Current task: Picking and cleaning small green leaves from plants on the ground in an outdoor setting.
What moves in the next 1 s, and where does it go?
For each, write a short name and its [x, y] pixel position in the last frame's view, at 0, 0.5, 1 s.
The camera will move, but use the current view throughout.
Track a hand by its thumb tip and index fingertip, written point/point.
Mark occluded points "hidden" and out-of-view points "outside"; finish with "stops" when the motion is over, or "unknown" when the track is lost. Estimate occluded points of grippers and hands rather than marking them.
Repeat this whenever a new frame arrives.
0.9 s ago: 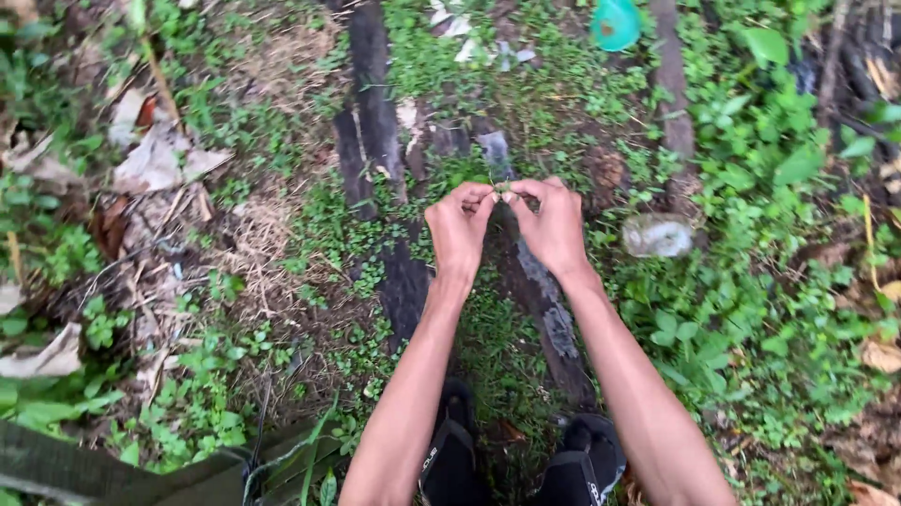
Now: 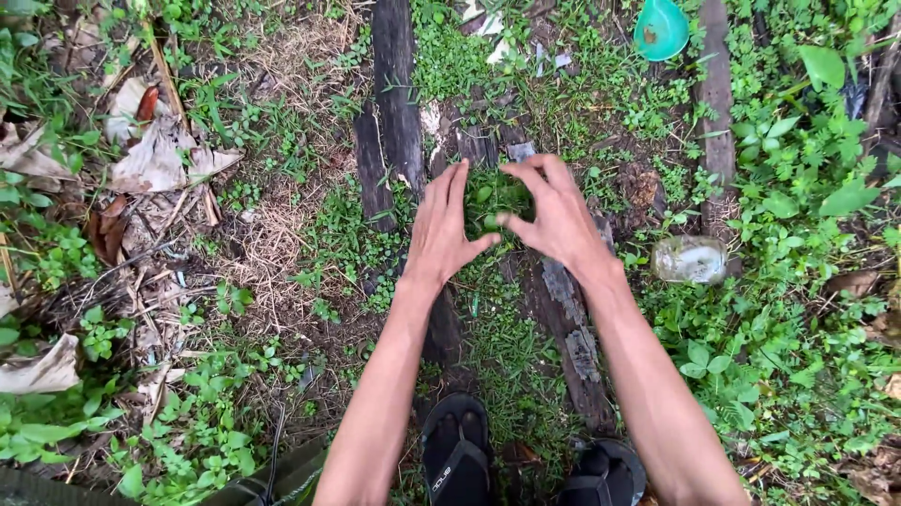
left hand: [495, 240]/[461, 161] [481, 242]/[478, 178] [486, 235]/[485, 199]
right hand: [501, 223]/[506, 166] [505, 241]/[485, 173] [505, 236]/[494, 196]

